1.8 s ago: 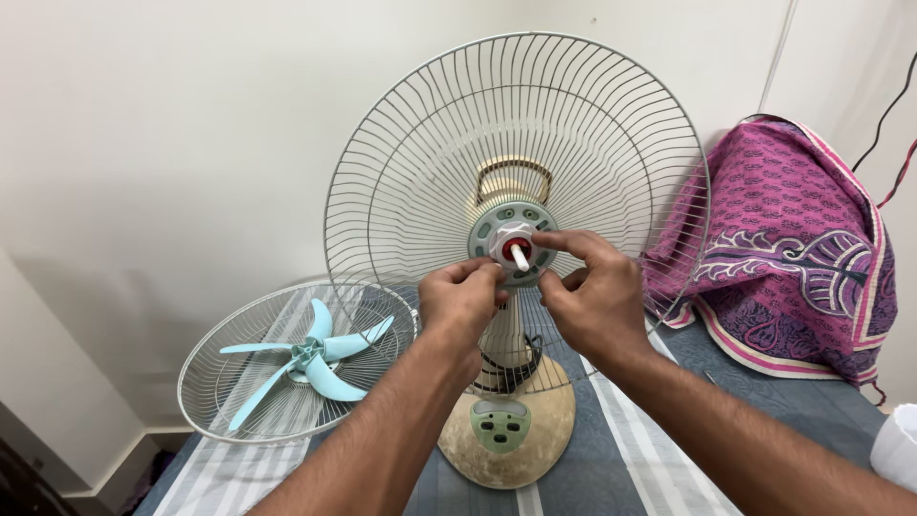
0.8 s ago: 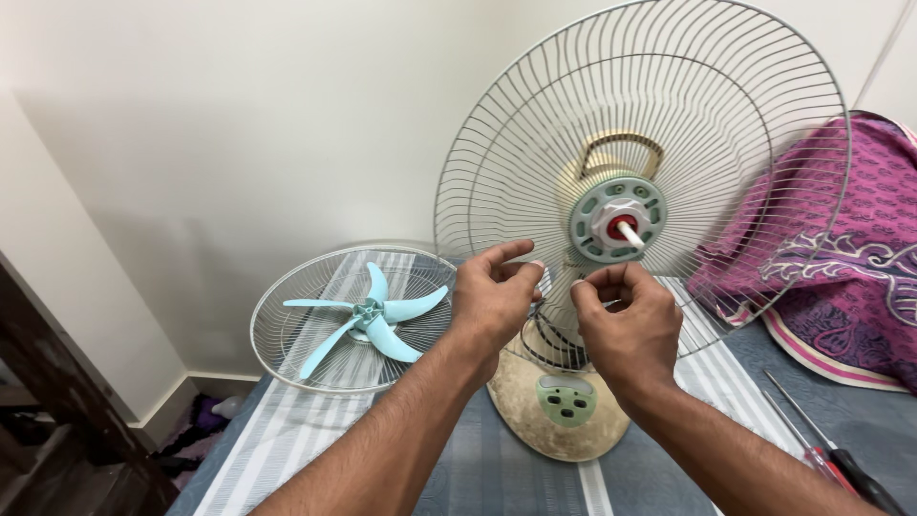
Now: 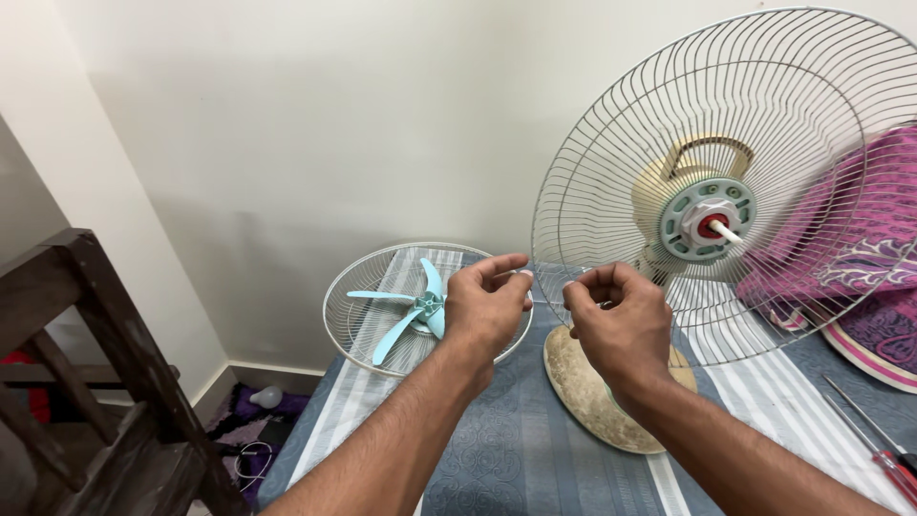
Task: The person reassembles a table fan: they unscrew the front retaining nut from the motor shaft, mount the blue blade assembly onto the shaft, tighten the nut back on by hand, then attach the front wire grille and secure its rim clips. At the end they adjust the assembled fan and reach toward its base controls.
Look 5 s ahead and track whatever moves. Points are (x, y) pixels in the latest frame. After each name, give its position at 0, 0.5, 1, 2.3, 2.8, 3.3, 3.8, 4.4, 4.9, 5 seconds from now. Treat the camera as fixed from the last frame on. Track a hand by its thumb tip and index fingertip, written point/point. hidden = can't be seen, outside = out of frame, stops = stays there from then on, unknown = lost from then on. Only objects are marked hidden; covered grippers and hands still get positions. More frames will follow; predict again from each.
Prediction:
left hand: (528, 278)/(523, 262) (508, 275)/(507, 261) (506, 273)/(506, 262) (518, 281)/(518, 270) (491, 261)/(494, 253) (449, 258)/(456, 250) (427, 252)/(431, 250) (423, 307)/(418, 293) (421, 330)/(417, 316) (421, 331)/(417, 316)
right hand: (569, 287)/(577, 288) (551, 279)/(553, 279) (548, 276)/(545, 267) (558, 289)/(554, 276) (512, 277)/(508, 262) (467, 272)/(469, 260) (463, 256)/(468, 249) (453, 305)/(467, 297) (447, 333)/(457, 333) (447, 333)/(455, 333)

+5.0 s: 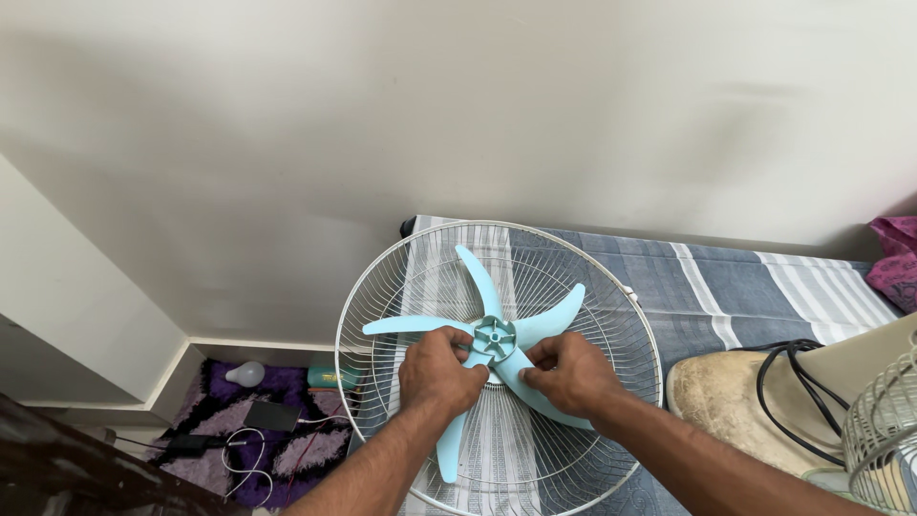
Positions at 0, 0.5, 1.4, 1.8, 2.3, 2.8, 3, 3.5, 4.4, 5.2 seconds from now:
light blue fan blade assembly: (493, 338) (485, 309) (485, 331) (504, 379) (617, 515) outside outside outside outside hidden
left hand: (481, 376)/(467, 345) (479, 350)/(456, 307) (495, 392)/(465, 311) (510, 431)/(474, 348) outside/(561, 467) outside outside outside outside outside
right hand: (521, 378)/(525, 368) (516, 347)/(518, 341) (519, 367)/(508, 351) (553, 403)/(526, 376) outside/(631, 472) outside outside outside outside outside

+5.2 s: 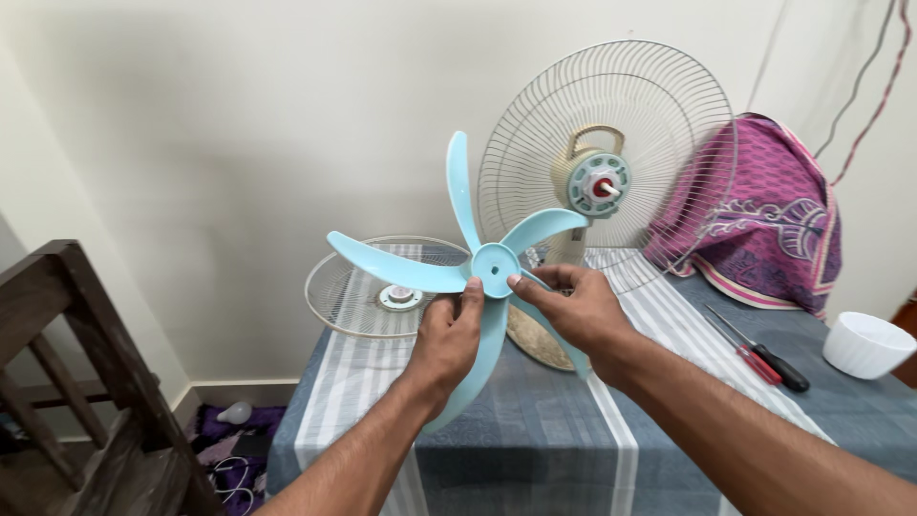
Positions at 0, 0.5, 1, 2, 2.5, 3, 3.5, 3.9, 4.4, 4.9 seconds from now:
light blue fan blade assembly: (494, 269) (575, 263) (601, 234) (564, 203) (604, 206) (622, 204) stops
left hand: (474, 278)/(491, 303) (550, 264)/(555, 283) (601, 238)/(590, 254) (576, 215)/(562, 219) (611, 209)/(595, 219) (617, 211)/(605, 205) (612, 210)/(591, 199) stops
right hand: (512, 280)/(528, 281) (579, 268)/(568, 290) (608, 237)/(592, 245) (602, 197)/(600, 206) (628, 218)/(610, 221) (632, 206)/(613, 222) (625, 212)/(607, 226) (623, 208)/(603, 222) (621, 206)/(601, 219) (623, 203)/(599, 212)

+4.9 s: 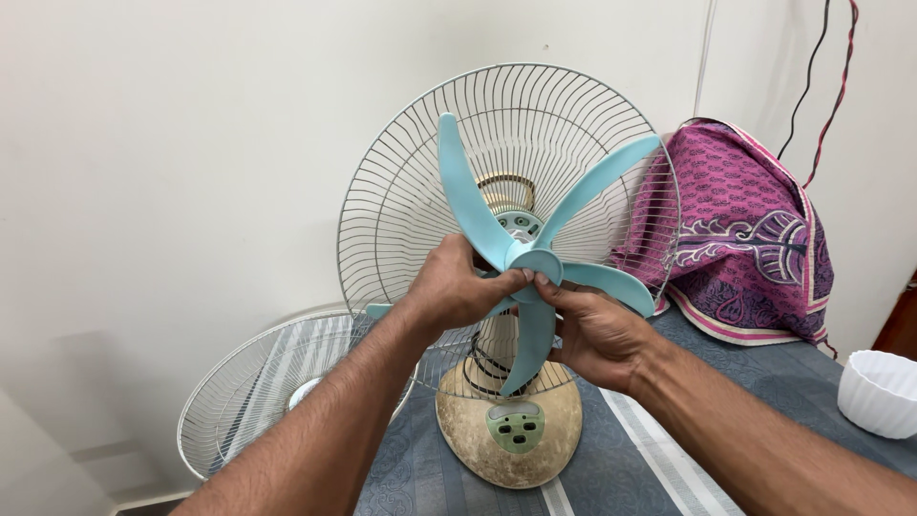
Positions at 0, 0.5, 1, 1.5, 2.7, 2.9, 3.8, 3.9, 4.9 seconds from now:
left hand: (526, 279)/(508, 269) (522, 275)/(503, 261) (521, 271)/(498, 258) (513, 273)/(488, 261) (476, 288)/(452, 246) (423, 269)/(410, 233) (377, 216)/(395, 228) (377, 216)/(397, 229) (380, 225)/(385, 234)
right hand: (543, 275)/(518, 286) (535, 270)/(511, 282) (536, 267)/(516, 277) (535, 273)/(521, 278) (526, 280)/(546, 293) (520, 278)/(540, 272) (516, 269)/(545, 266) (517, 269)/(543, 268) (514, 272)/(550, 263)

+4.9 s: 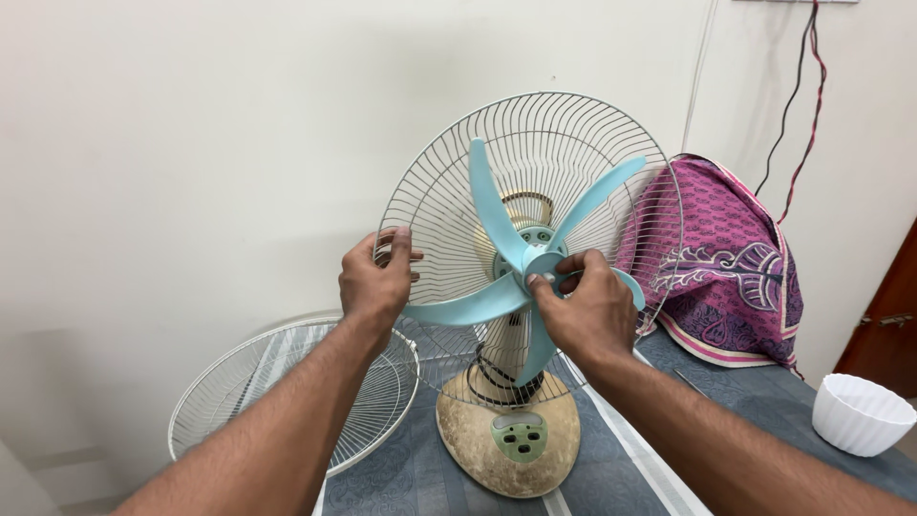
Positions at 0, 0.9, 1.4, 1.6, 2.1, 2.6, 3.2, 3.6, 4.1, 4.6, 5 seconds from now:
left hand: (406, 231)/(406, 240) (381, 281)/(368, 271) (374, 300)/(357, 289) (373, 308)/(358, 295) (382, 334)/(385, 334) (376, 364)/(380, 364) (394, 374)/(393, 376) (386, 401)/(383, 401) (371, 396)/(372, 399) (311, 381)/(318, 388) (292, 382)/(301, 387)
right hand: (532, 283)/(565, 276) (540, 306)/(569, 248) (515, 311)/(519, 255) (503, 325)/(508, 274) (475, 357)/(482, 325) (461, 377)/(469, 350) (469, 388)/(472, 361) (464, 408)/(464, 383) (441, 411)/(444, 392) (378, 396)/(389, 378) (348, 402)/(364, 382)

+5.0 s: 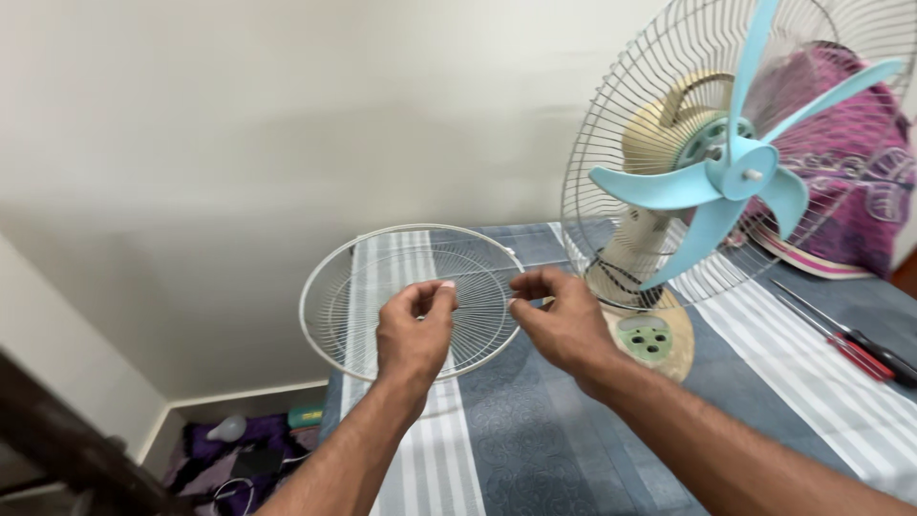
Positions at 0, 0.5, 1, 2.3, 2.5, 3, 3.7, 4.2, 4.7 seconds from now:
white round retaining nut: (423, 302) (423, 302) (423, 302) (419, 295) (417, 278) (424, 257) (438, 270) (451, 284) (471, 295)
left hand: (451, 284)/(451, 289) (426, 272)/(425, 275) (396, 281)/(401, 284) (400, 295)/(399, 294) (403, 284)/(396, 279) (409, 257)/(406, 251) (420, 273)/(417, 264) (430, 287)/(430, 276) (449, 297)/(450, 284)
right hand: (511, 304)/(514, 286) (480, 287)/(481, 273) (455, 284)/(455, 278) (438, 304)/(439, 286) (437, 289)/(437, 269) (443, 266)/(439, 250) (459, 279)/(449, 265) (479, 290)/(458, 279) (503, 302)/(479, 284)

